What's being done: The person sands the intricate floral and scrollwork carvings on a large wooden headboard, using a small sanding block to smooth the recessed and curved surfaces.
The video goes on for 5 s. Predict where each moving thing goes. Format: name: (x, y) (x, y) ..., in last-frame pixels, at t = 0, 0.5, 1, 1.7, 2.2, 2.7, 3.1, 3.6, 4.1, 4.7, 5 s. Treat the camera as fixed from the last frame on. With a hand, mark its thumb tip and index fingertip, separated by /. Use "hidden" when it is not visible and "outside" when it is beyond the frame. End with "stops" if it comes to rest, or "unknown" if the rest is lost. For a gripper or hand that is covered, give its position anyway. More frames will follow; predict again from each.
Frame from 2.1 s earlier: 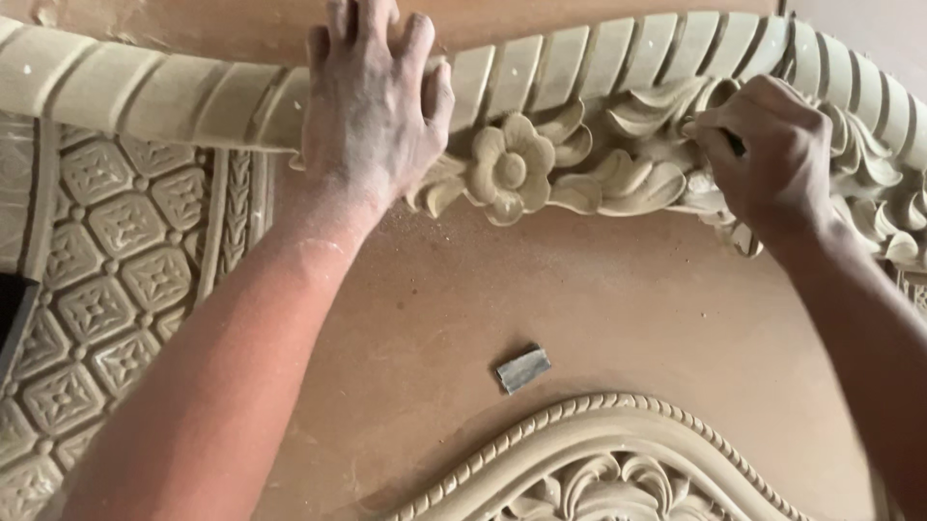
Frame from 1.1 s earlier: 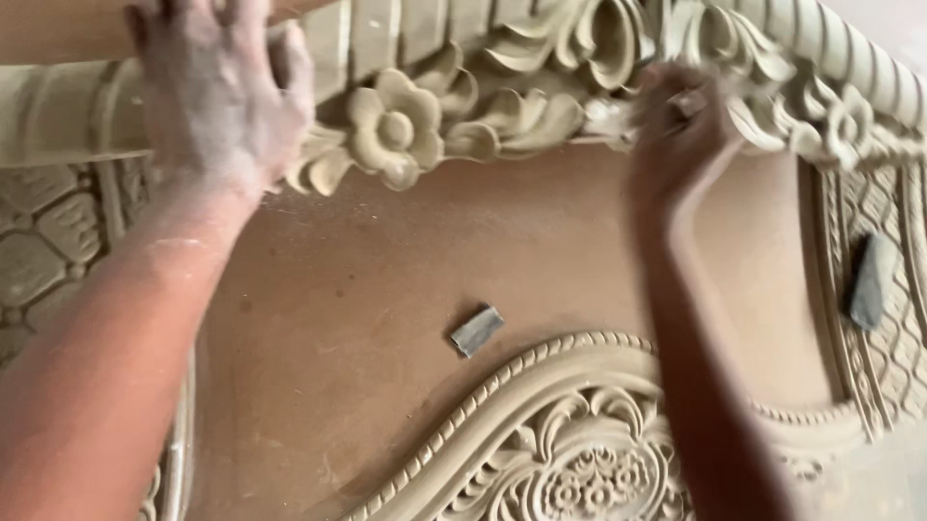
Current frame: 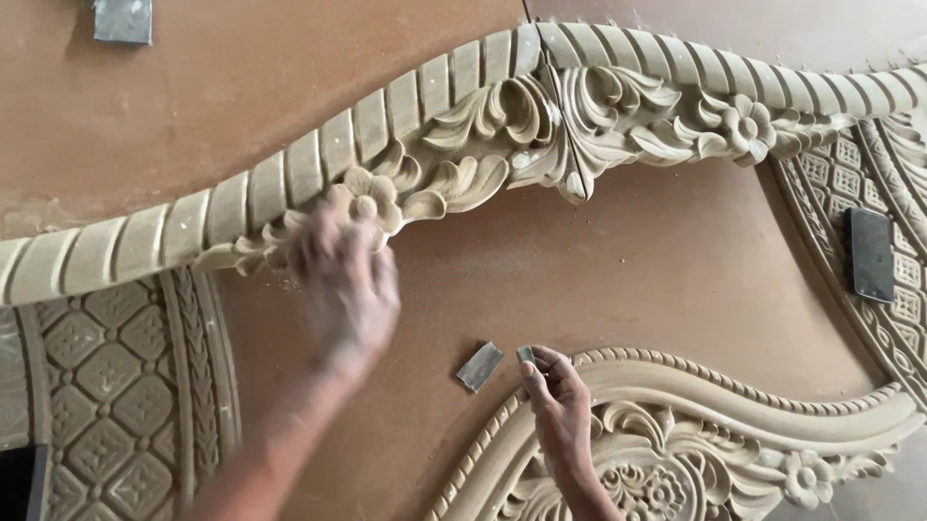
small folded gray sandpaper piece: (527, 357) (560, 262) hidden hidden hidden hidden hidden (570, 122) hidden hidden hidden
left hand: (381, 242)/(378, 222) (558, 243)/(563, 239) (568, 157)/(566, 142) (570, 134)/(571, 133) (566, 130)/(563, 125) (561, 129)/(563, 128) (520, 147)/(537, 154) (560, 140)/(571, 135) (556, 145)/(569, 144) (559, 147)/(567, 147) (522, 133)/(530, 120)
right hand: (527, 365)/(529, 349) (602, 238)/(591, 238) (632, 74)/(650, 71) (628, 79)/(642, 76) (627, 82)/(642, 76) (625, 86)/(637, 72) (630, 90)/(644, 75) (642, 100)/(647, 83) (646, 100)/(658, 80) (645, 100)/(660, 72) (642, 102)/(644, 85)

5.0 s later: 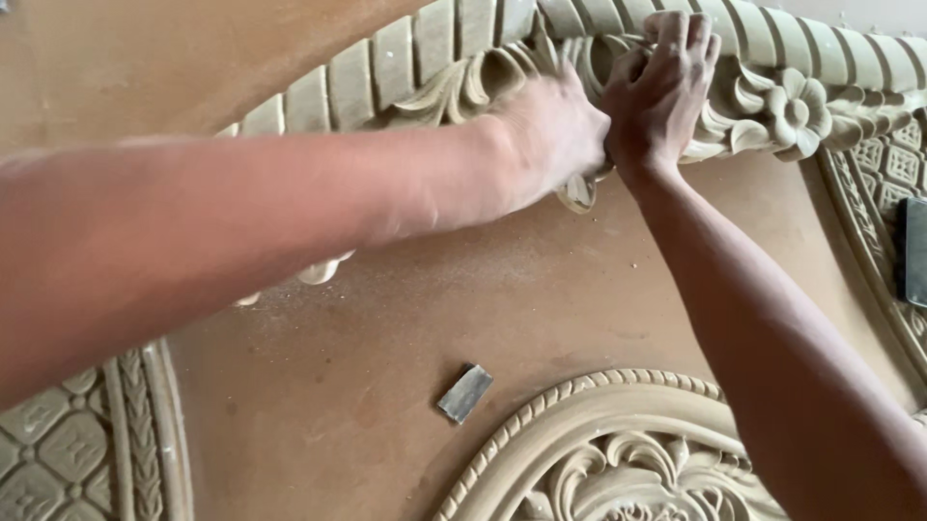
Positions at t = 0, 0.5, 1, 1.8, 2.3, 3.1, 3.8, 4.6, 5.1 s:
left hand: (492, 111)/(502, 94) (508, 123)/(530, 121) (484, 127)/(514, 113) (481, 110)/(473, 112) (483, 124)/(487, 112) (448, 14)/(454, 39) (476, 117)/(475, 111) (526, 141)/(526, 159) (465, 90)/(466, 120)
right hand: (651, 62)/(652, 39) (649, 65)/(655, 38) (646, 57)/(658, 20) (642, 66)/(640, 45) (646, 69)/(641, 45) (641, 64)/(641, 41) (644, 61)/(643, 43) (641, 68)/(638, 47) (636, 68)/(633, 52)

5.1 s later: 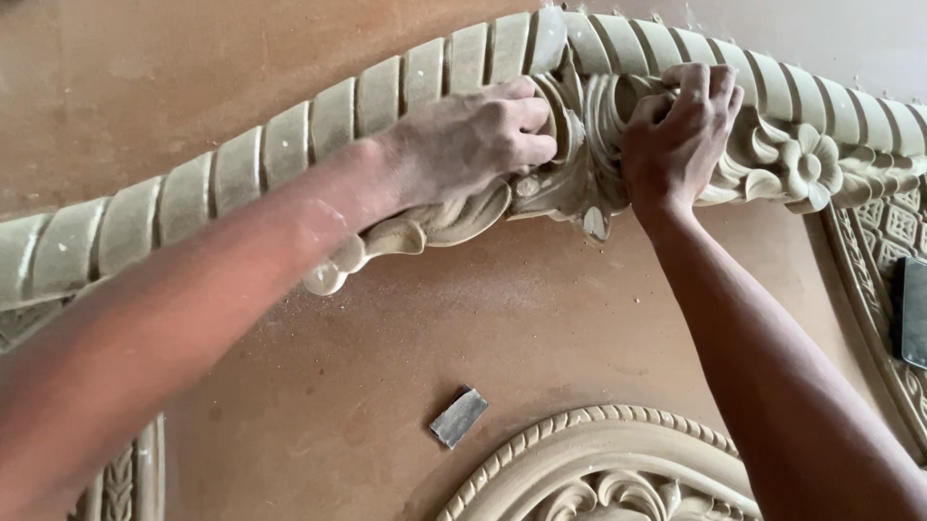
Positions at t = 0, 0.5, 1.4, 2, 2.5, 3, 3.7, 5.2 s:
left hand: (505, 113)/(503, 142) (531, 130)/(540, 142) (389, 139)/(424, 136) (444, 118)/(469, 132) (467, 93)/(482, 102) (463, 147)/(482, 146) (485, 68)/(467, 79) (485, 91)/(495, 123)

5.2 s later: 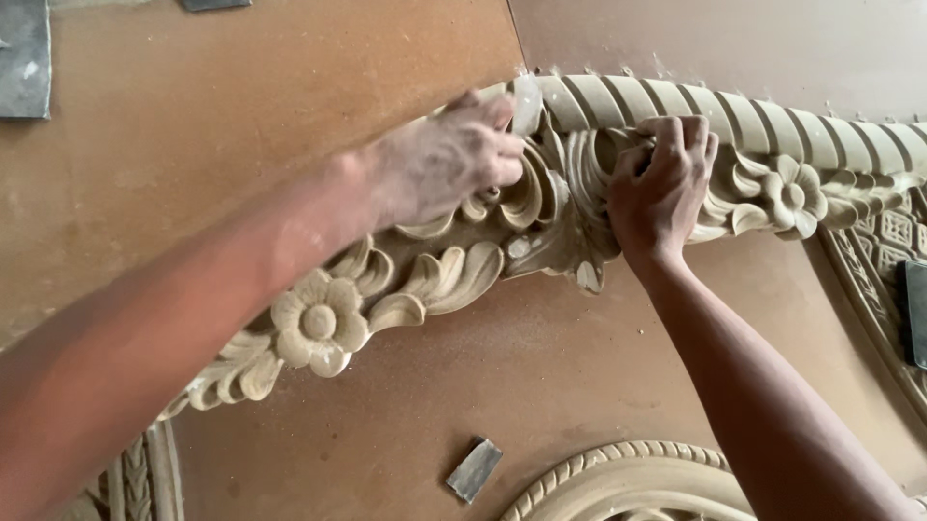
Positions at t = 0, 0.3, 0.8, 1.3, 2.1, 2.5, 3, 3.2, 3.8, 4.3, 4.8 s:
small folded gray sandpaper piece: hidden (503, 147) hidden hidden (477, 172) hidden hidden hidden hidden hidden hidden
left hand: (459, 147)/(471, 177) (484, 150)/(488, 163) (468, 162)/(470, 174) (458, 154)/(462, 188) (465, 180)/(483, 192) (537, 202)/(529, 188) (546, 182)/(523, 163) (530, 145)/(492, 123) (549, 175)/(531, 161) (552, 203)/(544, 183) (544, 178)/(530, 138)
right hand: (643, 152)/(644, 137) (646, 152)/(646, 137) (646, 153)/(644, 139) (648, 156)/(645, 143) (645, 150)/(642, 136) (640, 141)/(640, 131) (627, 147)/(639, 126) (616, 153)/(633, 128) (616, 152)/(641, 128) (618, 153)/(640, 126) (625, 154)/(647, 126)

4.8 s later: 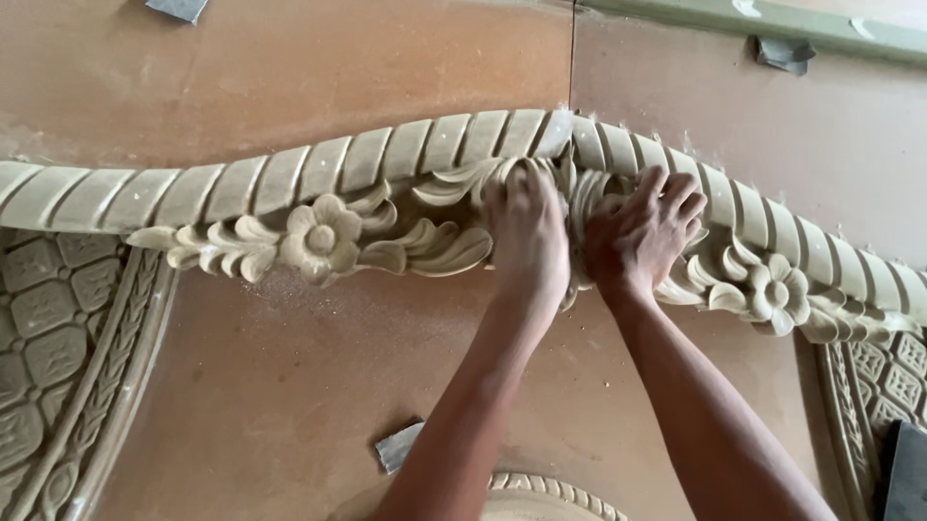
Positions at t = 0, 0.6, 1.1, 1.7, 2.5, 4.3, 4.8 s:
small folded gray sandpaper piece: hidden hidden hidden (554, 220) (490, 237) hidden hidden
left hand: (539, 202)/(535, 164) (530, 200)/(549, 184) (507, 203)/(524, 199) (495, 228)/(526, 236) (481, 249)/(469, 233) (497, 205)/(483, 197) (550, 227)/(533, 231)
right hand: (619, 208)/(643, 189) (619, 209)/(642, 190) (619, 209)/(643, 189) (619, 211)/(641, 193) (516, 255)/(500, 226) (521, 279)/(514, 220) unknown

